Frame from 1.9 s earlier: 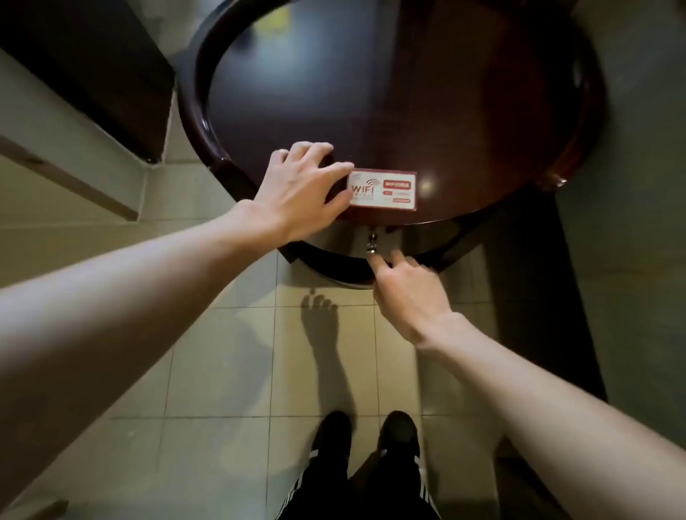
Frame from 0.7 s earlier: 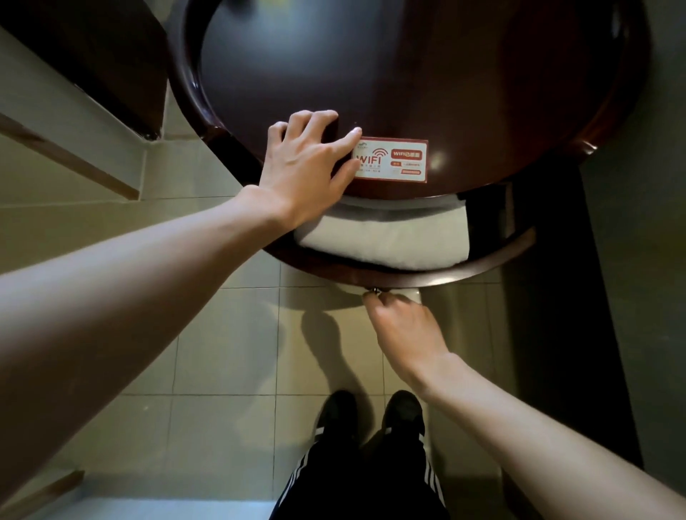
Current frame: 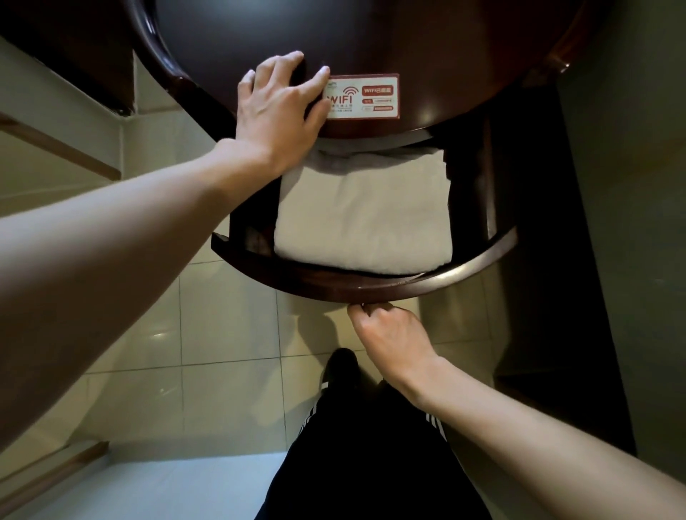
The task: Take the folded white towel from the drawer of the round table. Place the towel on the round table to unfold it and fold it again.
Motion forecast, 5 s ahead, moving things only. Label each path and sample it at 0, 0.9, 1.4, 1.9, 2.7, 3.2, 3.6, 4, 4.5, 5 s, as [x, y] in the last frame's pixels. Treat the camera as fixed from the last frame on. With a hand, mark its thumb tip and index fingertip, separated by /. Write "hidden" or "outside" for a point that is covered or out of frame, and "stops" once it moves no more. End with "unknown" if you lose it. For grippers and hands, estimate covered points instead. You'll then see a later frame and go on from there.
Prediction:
white towel: [364, 211] [364, 211] [364, 211] [364, 211] [364, 199] [364, 196] [357, 183] [351, 158] outside outside
left hand: [325, 99]/[322, 62] [325, 99]/[322, 64] [325, 99]/[321, 65] [330, 166]/[334, 138] [318, 249]/[359, 206] [326, 223]/[362, 195] [336, 222]/[353, 154] [313, 156]/[337, 99] outside outside
right hand: [388, 352]/[372, 332] [385, 352]/[372, 338] [383, 348]/[369, 334] [354, 280]/[356, 283] [380, 264]/[375, 218] [393, 254]/[377, 213] [372, 221]/[373, 181] [379, 147]/[376, 111] outside outside

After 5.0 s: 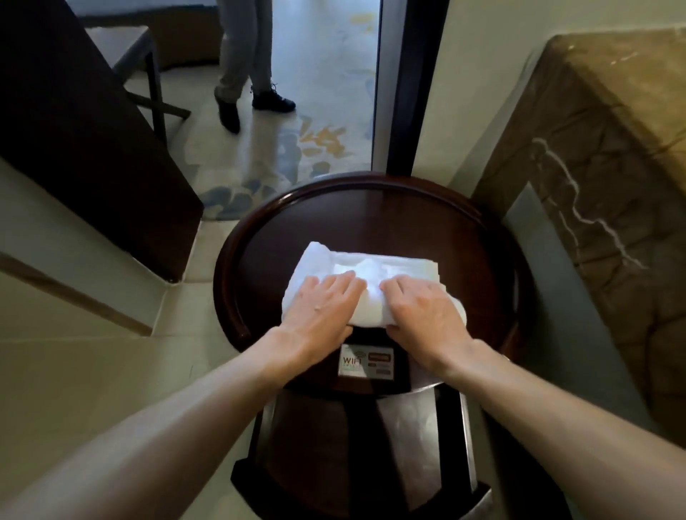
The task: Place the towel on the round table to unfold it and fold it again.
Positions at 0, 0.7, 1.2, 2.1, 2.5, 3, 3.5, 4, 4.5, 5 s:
white towel: [371, 287] [372, 318] [372, 320] [374, 320] [375, 320] [374, 318] [376, 317] [374, 317] [374, 334] [375, 377]
dark wooden drawer: [361, 456] [361, 456] [361, 456] [362, 449] [365, 421] [362, 413] stops
left hand: [350, 324]/[360, 287] [370, 354]/[371, 308] [371, 356]/[370, 309] [370, 356]/[370, 308] [371, 357]/[371, 308] [373, 355]/[372, 309] [372, 355]/[373, 310] [370, 357]/[372, 310] [373, 386]/[371, 330] [349, 452]/[365, 386]
right hand: [391, 320]/[383, 292] [384, 383]/[381, 329] [385, 498]/[370, 442] outside/[385, 451] [395, 444]/[390, 383] [398, 386]/[383, 346] [395, 376]/[380, 341] [395, 387]/[382, 342] [408, 395]/[396, 347] [412, 431]/[396, 407]

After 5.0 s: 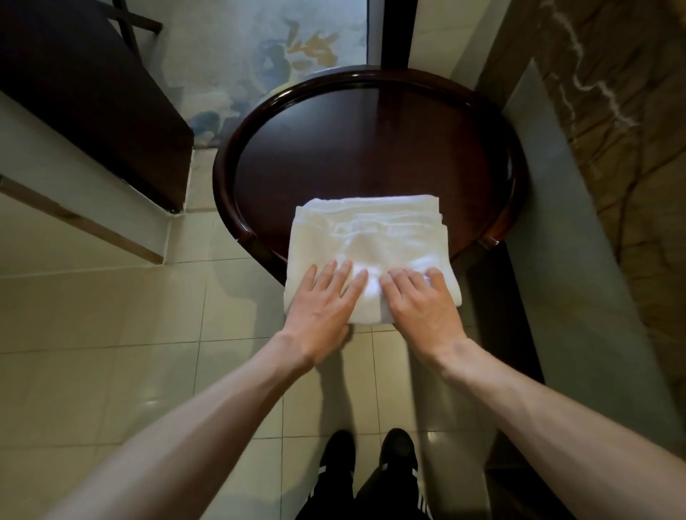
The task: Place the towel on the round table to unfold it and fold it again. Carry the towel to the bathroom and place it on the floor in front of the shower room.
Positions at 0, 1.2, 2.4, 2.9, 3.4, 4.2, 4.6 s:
white towel: [371, 257] [183, 52] outside outside hidden hidden outside
left hand: [350, 321]/[362, 266] [17, 57]/outside outside unknown
right hand: [404, 299]/[391, 282] [348, 90]/outside outside unknown

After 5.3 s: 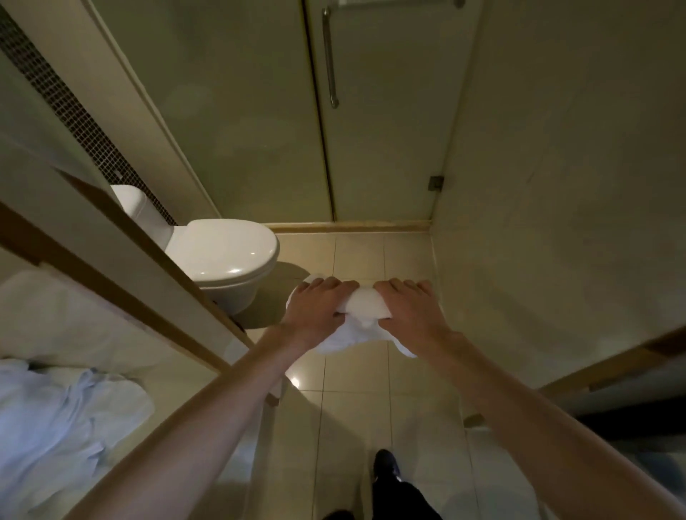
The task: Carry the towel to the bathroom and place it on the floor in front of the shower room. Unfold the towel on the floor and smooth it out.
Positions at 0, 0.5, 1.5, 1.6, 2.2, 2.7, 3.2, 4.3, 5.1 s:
white towel: [359, 316] [351, 243] [360, 147] [358, 143] [339, 133] [350, 163] [353, 211] [361, 249] [360, 251]
left hand: [342, 307]/[355, 280] [336, 235]/[345, 214] [348, 144]/[355, 131] [346, 142]/[352, 129] [330, 135]/[336, 123] [341, 172]/[345, 160] [350, 214]/[351, 206] [362, 258]/[360, 246] [347, 245]/[339, 240]
right hand: [382, 316]/[377, 290] [367, 236]/[363, 217] [374, 145]/[368, 132] [371, 141]/[365, 130] [350, 132]/[345, 125] [360, 168]/[356, 161] [362, 215]/[359, 208] [370, 263]/[365, 250] [359, 252]/[359, 246]

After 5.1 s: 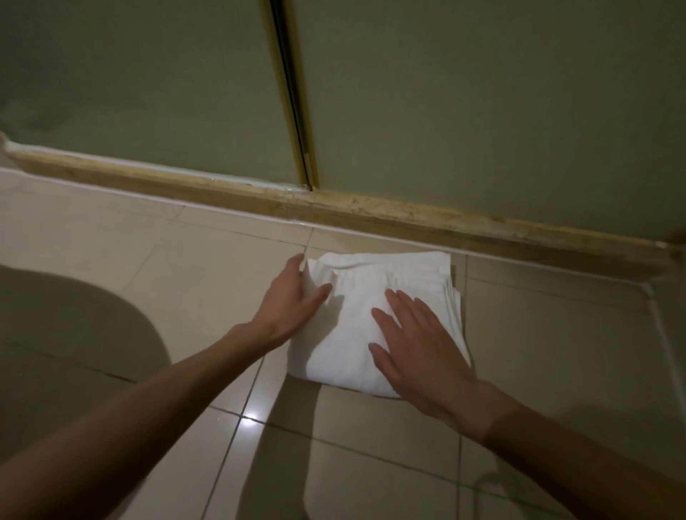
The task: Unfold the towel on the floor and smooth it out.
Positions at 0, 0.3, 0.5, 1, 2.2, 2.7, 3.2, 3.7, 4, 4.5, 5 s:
white towel: [373, 324] [378, 328] [386, 331] [423, 334] [370, 300] [365, 303] [366, 306] [379, 313] [394, 311] [400, 314] [411, 317]
left hand: [328, 287]/[306, 256] [357, 296]/[351, 278] [388, 311]/[384, 294] [405, 332]/[410, 295] [327, 313]/[298, 280] [391, 341]/[384, 294] [395, 347]/[389, 300] [299, 278]/[276, 264] [328, 284]/[327, 273] [395, 342]/[400, 322] [374, 299]/[383, 276]
right hand: [367, 343]/[372, 306] [364, 285]/[384, 267] [373, 282]/[395, 269] [482, 315]/[494, 283] [464, 344]/[480, 296] [409, 348]/[409, 300] [405, 349]/[404, 311] [432, 354]/[434, 334] [444, 337]/[436, 304] [406, 329]/[390, 299] [463, 359]/[454, 350]

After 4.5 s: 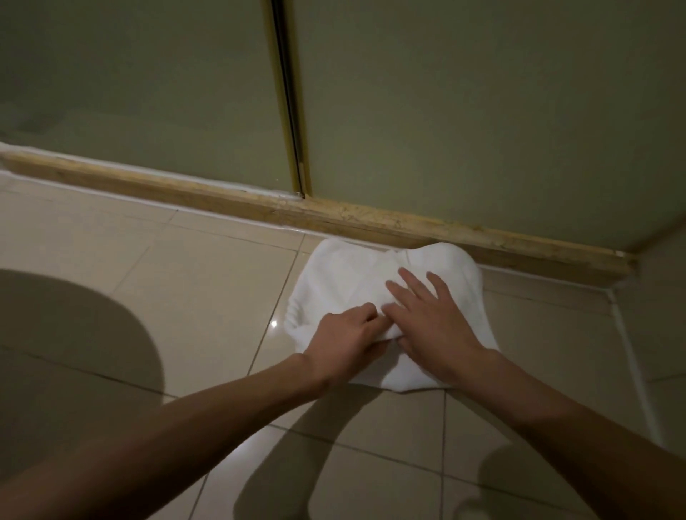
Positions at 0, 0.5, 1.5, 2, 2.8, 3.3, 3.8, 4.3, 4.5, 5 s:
white towel: [388, 313] [398, 317] [382, 318] [379, 322] [383, 332] [394, 335] [372, 338] [367, 341] [368, 341] [375, 345]
left hand: [383, 340]/[388, 321] [364, 301]/[372, 279] [329, 317]/[328, 280] [329, 317]/[322, 280] [379, 334]/[388, 303] [368, 325]/[372, 293] [335, 314]/[323, 283] [355, 324]/[346, 283] [364, 333]/[356, 289] [365, 350]/[359, 300]
right hand: [394, 327]/[378, 299] [446, 356]/[438, 347] [450, 335]/[445, 340] [477, 409]/[467, 398] [409, 314]/[396, 301] [458, 392]/[462, 372] [465, 397]/[465, 375] [399, 356]/[398, 324] [390, 355]/[393, 319] [403, 347]/[400, 307]

